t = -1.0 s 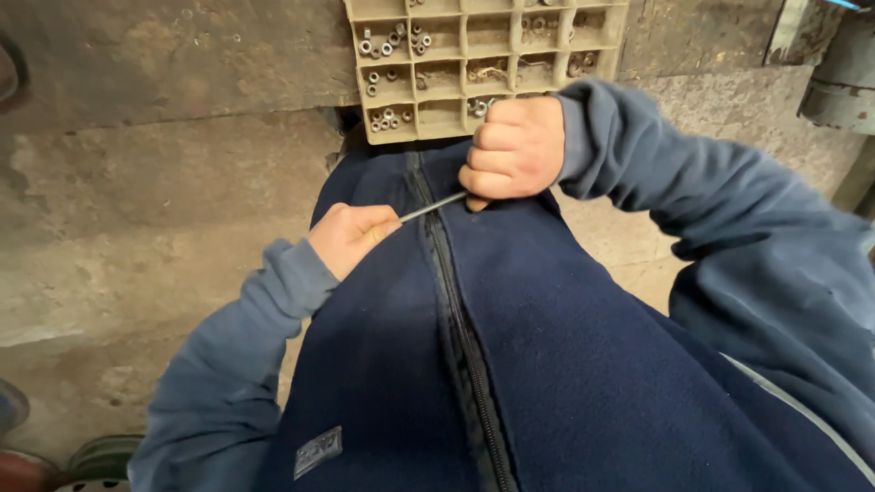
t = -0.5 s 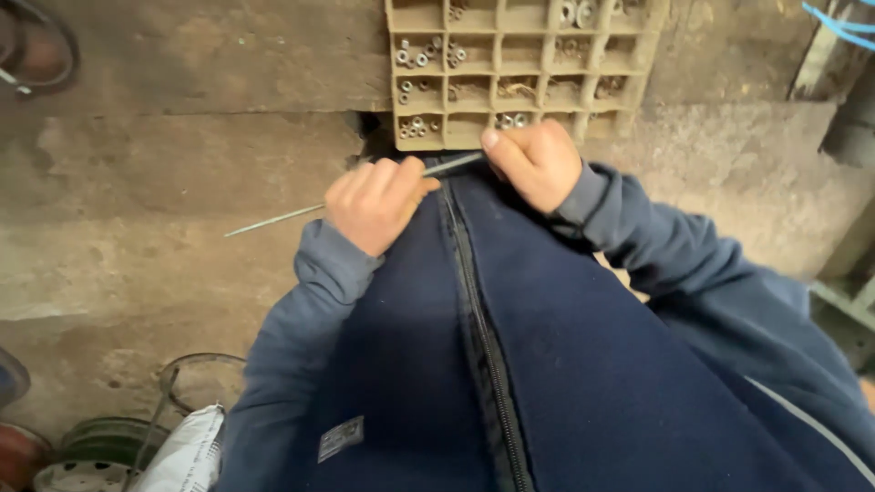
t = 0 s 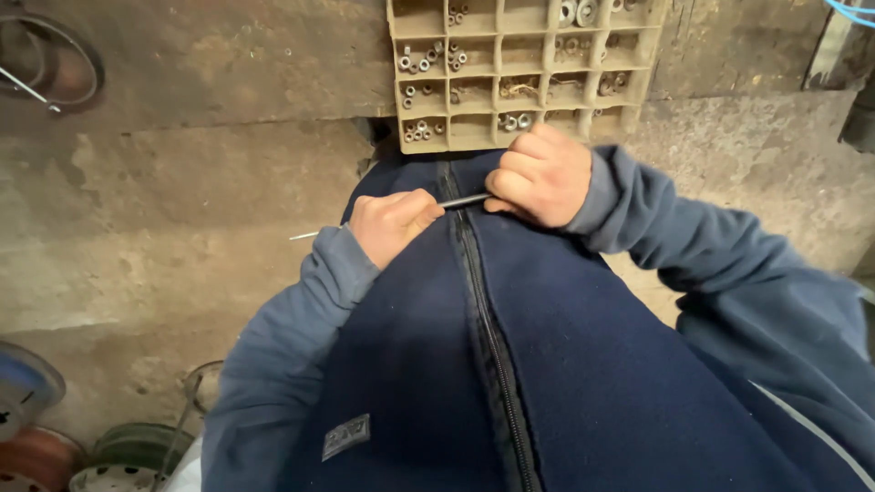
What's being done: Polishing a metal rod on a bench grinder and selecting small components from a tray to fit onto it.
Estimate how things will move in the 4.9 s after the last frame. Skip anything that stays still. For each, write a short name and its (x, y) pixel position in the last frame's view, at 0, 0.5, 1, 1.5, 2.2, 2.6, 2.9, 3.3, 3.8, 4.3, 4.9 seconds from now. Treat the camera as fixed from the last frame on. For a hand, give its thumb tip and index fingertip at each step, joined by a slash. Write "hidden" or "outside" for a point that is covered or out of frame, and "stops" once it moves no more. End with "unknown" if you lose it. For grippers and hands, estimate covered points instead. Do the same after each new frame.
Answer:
thin metal rod: (391, 217) (395, 211) (388, 212) (390, 206) (388, 206) (386, 205) (387, 208) (360, 219) (352, 217) (334, 230) (332, 243)
small steel nut: hidden hidden hidden hidden hidden hidden hidden (484, 123) (496, 157) (483, 162) (480, 181)
left hand: (444, 212)/(428, 213) (429, 202)/(422, 209) (417, 195)/(417, 204) (416, 189)/(417, 200) (410, 185)/(414, 200) (407, 183)/(412, 200) (409, 184)/(412, 198) (410, 194)/(399, 197) (423, 193)/(400, 197) (413, 201)/(389, 211) (417, 213)/(387, 227)
right hand: (487, 207)/(499, 186) (512, 152)/(495, 137) (478, 71)/(483, 51) (483, 63)/(490, 44) (470, 63)/(474, 51) (472, 61)/(478, 49) (470, 57)/(475, 47) (489, 127)/(490, 109) (499, 165)/(499, 144) (486, 168)/(489, 149) (481, 185)/(480, 168)

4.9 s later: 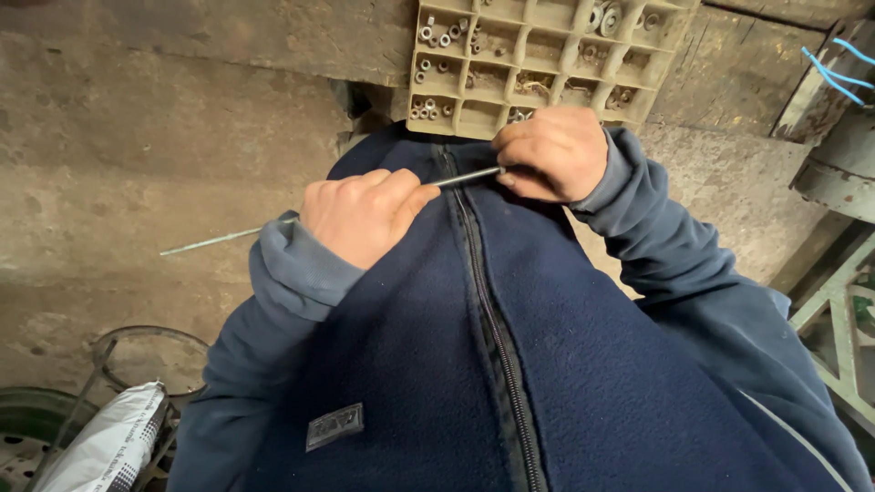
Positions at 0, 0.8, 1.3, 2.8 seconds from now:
left hand: (434, 193)/(400, 202) (425, 196)/(393, 215) (441, 204)/(402, 209) (445, 208)/(401, 216)
right hand: (500, 174)/(506, 156) (499, 185)/(492, 173) (493, 191)/(504, 177) (488, 207)/(502, 186)

